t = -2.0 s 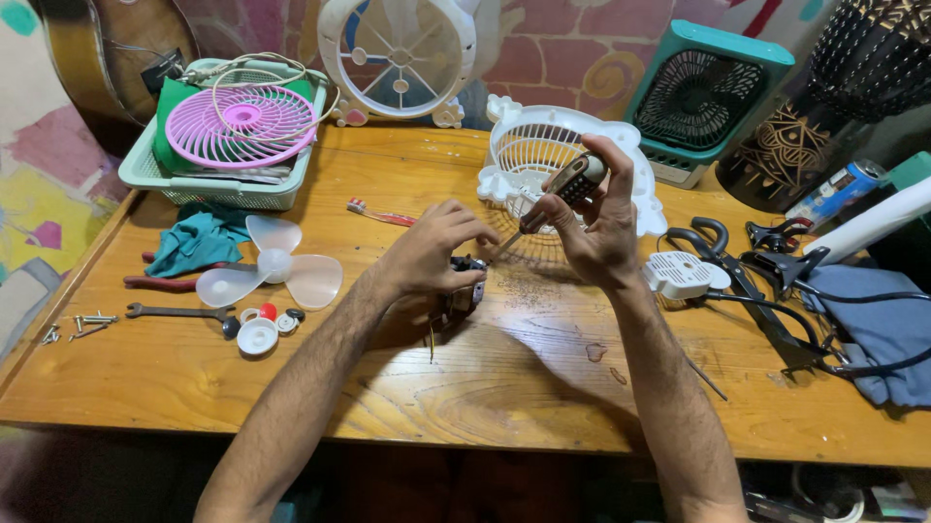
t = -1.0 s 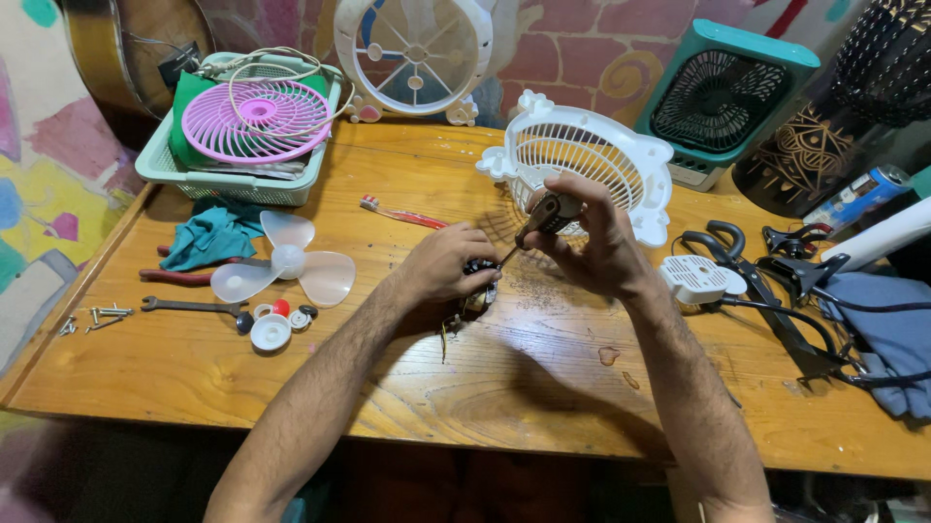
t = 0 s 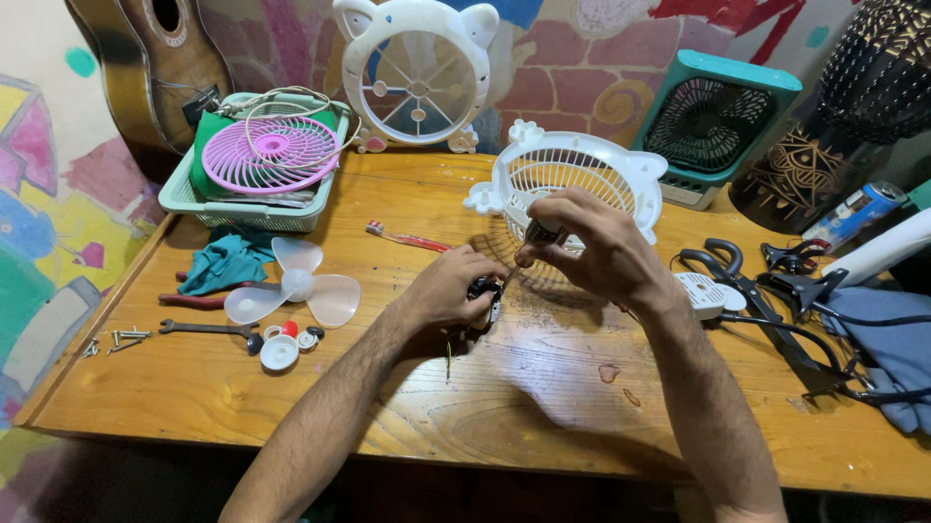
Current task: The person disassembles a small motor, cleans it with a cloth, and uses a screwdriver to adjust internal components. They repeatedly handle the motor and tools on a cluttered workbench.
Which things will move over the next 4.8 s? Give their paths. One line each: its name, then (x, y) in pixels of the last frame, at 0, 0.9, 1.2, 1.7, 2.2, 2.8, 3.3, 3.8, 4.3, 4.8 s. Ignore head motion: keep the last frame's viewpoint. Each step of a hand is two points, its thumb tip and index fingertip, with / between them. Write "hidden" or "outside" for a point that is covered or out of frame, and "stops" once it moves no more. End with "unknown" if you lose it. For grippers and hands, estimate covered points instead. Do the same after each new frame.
left hand: (489, 298)/(502, 277) (502, 295)/(509, 271) (535, 282)/(530, 253) (542, 262)/(525, 246) (543, 283)/(530, 237) (535, 254)/(542, 246) (534, 251)/(521, 228) (546, 278)/(540, 244) (526, 250)/(539, 230) (536, 255)/(528, 230)
right hand: (524, 254)/(534, 213) (546, 252)/(527, 204) (530, 253)/(548, 217) (527, 238)/(538, 210) (514, 233)/(552, 208) (536, 239)/(536, 206) (531, 224)/(530, 170) (519, 230)/(556, 208) (535, 243)/(526, 206) (526, 232)/(535, 188)

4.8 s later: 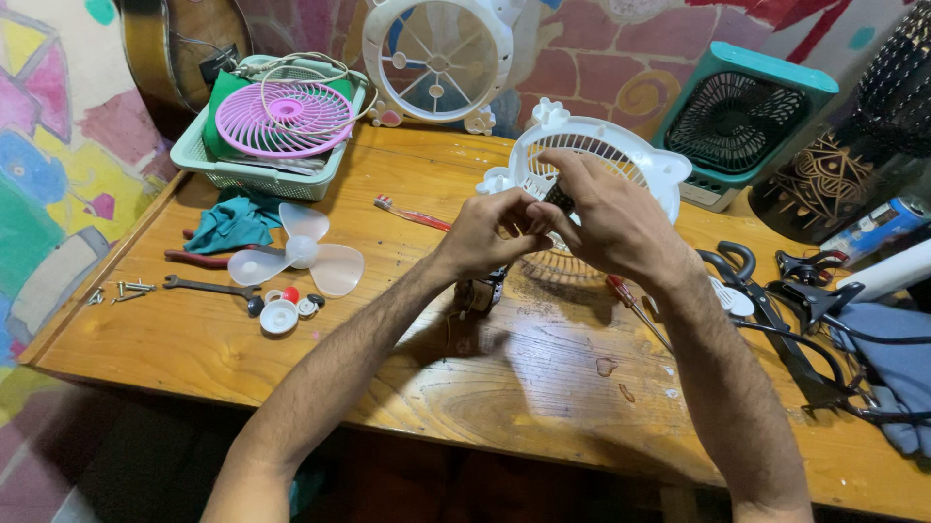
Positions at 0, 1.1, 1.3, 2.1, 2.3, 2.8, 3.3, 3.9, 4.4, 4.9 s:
small electric fan motor: (479, 291) (483, 287) (483, 284) (479, 289) (478, 290) (474, 278) (415, 168) (304, 120) (233, 105) (241, 113)
screwdriver with stars-and-stripes handle: (543, 219) (543, 231) (543, 231) (554, 241) (550, 255) (553, 260) (525, 211) (435, 192) (385, 160) (385, 156)
left hand: (545, 242)/(539, 216) (494, 280)/(505, 266) (496, 276)/(500, 256) (491, 280)/(490, 251) (487, 283)/(486, 247) (482, 279)/(483, 261) (438, 178)/(406, 142) (331, 134)/(291, 105) (269, 119)/(215, 125) (275, 124)/(227, 136)
right hand: (536, 217)/(550, 172) (539, 226)/(554, 206) (539, 225)/(566, 203) (557, 256)/(565, 217) (565, 274)/(560, 233) (583, 285)/(562, 244) (547, 251)/(573, 225) (458, 218)/(463, 199) (416, 182)/(421, 160) (410, 184)/(434, 151)

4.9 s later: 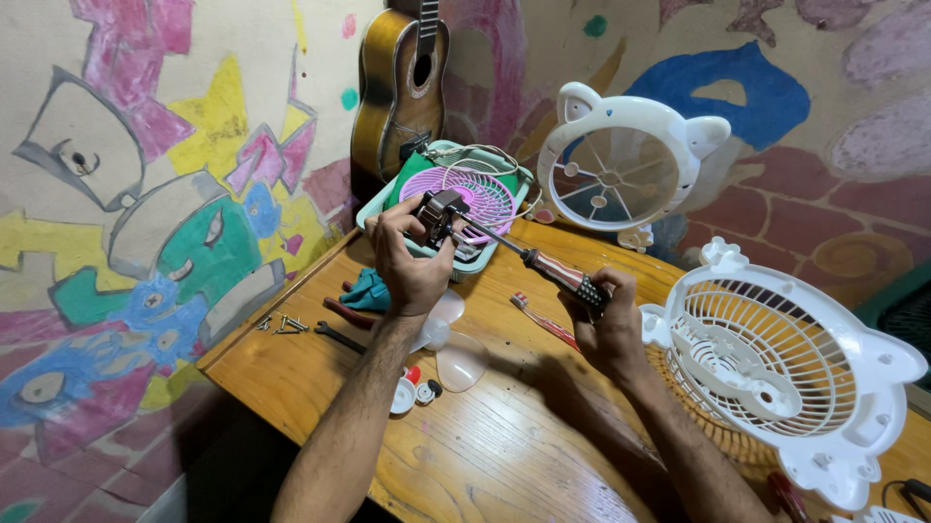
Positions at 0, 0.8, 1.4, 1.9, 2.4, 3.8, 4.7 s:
small electric fan motor: (441, 216) (437, 219) (437, 221) (441, 222) (448, 224) (507, 259) (542, 302)
screwdriver with stars-and-stripes handle: (545, 266) (540, 274) (540, 277) (543, 278) (551, 297) (612, 264) (617, 277)
left hand: (460, 223)/(421, 229) (452, 228)/(417, 241) (452, 229)/(416, 247) (453, 232)/(420, 253) (447, 243)/(427, 258) (516, 273)/(477, 264) (559, 332)/(541, 275)
right hand: (563, 297)/(598, 274) (565, 307)/(577, 288) (586, 286)/(574, 279) (556, 308)/(571, 276) (587, 293)/(577, 321) (577, 297)/(579, 292) (578, 318)/(589, 297)

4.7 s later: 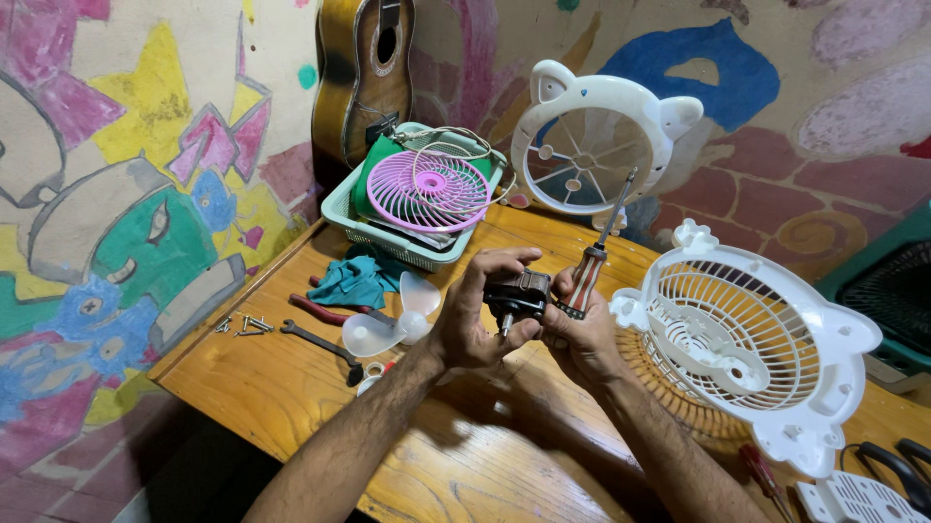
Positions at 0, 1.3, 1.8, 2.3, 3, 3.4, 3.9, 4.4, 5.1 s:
small electric fan motor: (516, 295) (499, 296) (500, 289) (504, 296) (481, 270) (410, 235) stops
screwdriver with stars-and-stripes handle: (591, 266) (632, 269) (585, 283) (577, 295) (553, 289) (520, 295) (507, 296) (514, 300) (515, 301)
left hand: (534, 326)/(515, 267) (511, 284)/(499, 264) (520, 299)/(492, 260) (527, 311)/(498, 263) (499, 282)/(474, 245) (432, 237)/(396, 210) stops
right hand: (553, 309)/(563, 287) (597, 277)/(604, 252) (544, 301)/(564, 286) (538, 313)/(535, 287) (529, 301)/(529, 276) (517, 321)/(519, 277) (510, 318)/(509, 278) (512, 320)/(518, 289) (524, 316)/(527, 290)

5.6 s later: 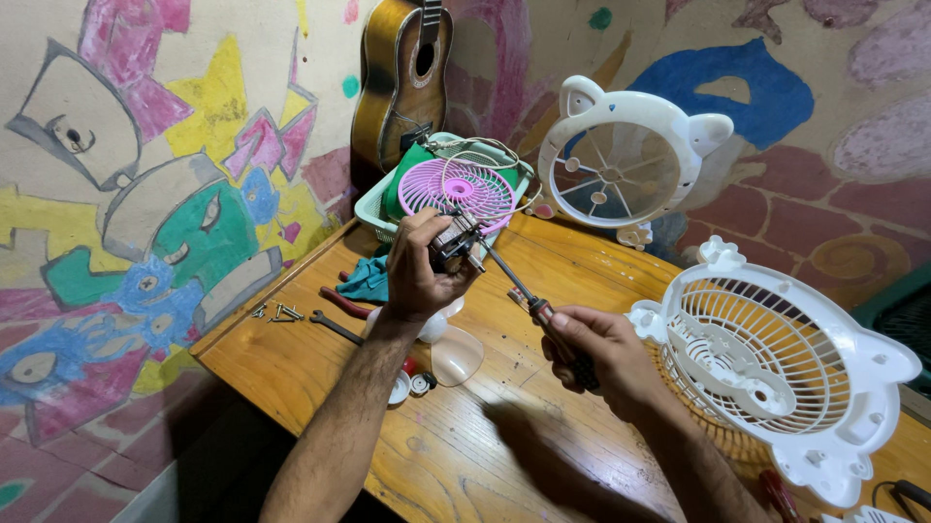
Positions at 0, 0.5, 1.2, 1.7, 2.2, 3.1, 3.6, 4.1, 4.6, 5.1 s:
small electric fan motor: (455, 241) (447, 236) (449, 238) (448, 240) (438, 237) (433, 234) (438, 237) (447, 245) (452, 247) (459, 253)
screwdriver with stars-and-stripes handle: (548, 318) (540, 294) (544, 295) (546, 299) (535, 296) (530, 295) (534, 301) (541, 309) (546, 301) (548, 322)
left hand: (478, 245)/(444, 219) (468, 235)/(431, 213) (473, 238)/(437, 214) (471, 243)/(435, 221) (467, 242)/(424, 217) (462, 243)/(418, 216) (464, 240)/(422, 216) (468, 244)/(430, 223) (474, 249)/(436, 225) (481, 258)/(446, 234)
right hand: (546, 331)/(543, 314) (548, 318)/(555, 292) (561, 319)/(570, 295) (571, 311)/(571, 298) (556, 329)/(561, 303) (549, 330)/(559, 298) (552, 344)/(571, 312) (562, 327)/(560, 315) (557, 325)/(560, 295) (563, 342)/(560, 318)

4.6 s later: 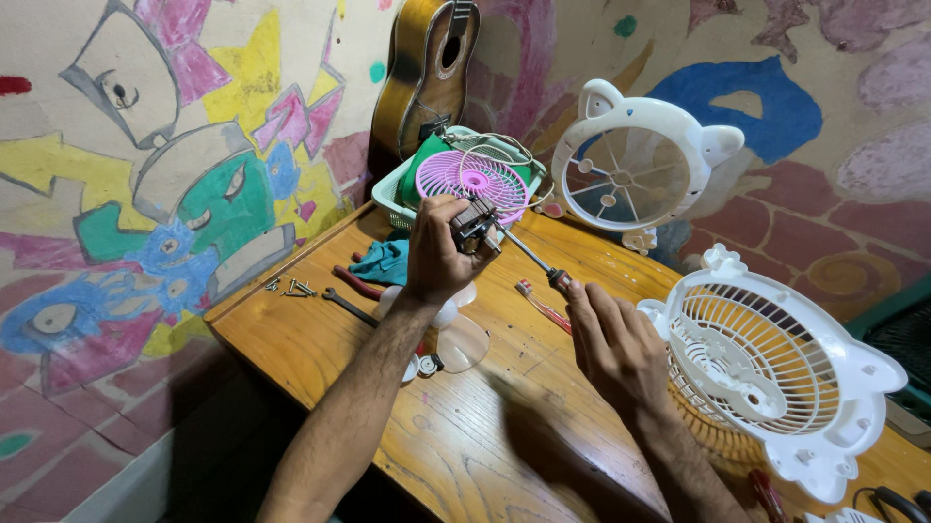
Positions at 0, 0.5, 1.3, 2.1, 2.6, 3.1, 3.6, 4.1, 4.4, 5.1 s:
small electric fan motor: (476, 227) (483, 233) (486, 234) (490, 235) (487, 230) (492, 237) (495, 239) (514, 257) (520, 264) (540, 290)
screwdriver with stars-and-stripes handle: (564, 286) (563, 307) (565, 314) (573, 307) (571, 295) (574, 313) (579, 307) (586, 321) (585, 335) (593, 357)
left hand: (497, 231)/(463, 204) (503, 240)/(472, 212) (509, 241)/(475, 213) (509, 242)/(481, 214) (514, 241)/(476, 210) (512, 241)/(483, 215) (519, 250)/(488, 217) (538, 285)/(511, 246) (545, 289)/(519, 256) (548, 293)/(546, 298)
right hand: (573, 310)/(580, 280) (577, 328)/(575, 305) (571, 327)/(559, 312) (587, 306)/(570, 301) (574, 312)/(580, 285) (586, 308)/(569, 312) (569, 318)/(587, 299) (594, 322)/(582, 317) (605, 327)/(575, 330) (579, 350)/(565, 337)

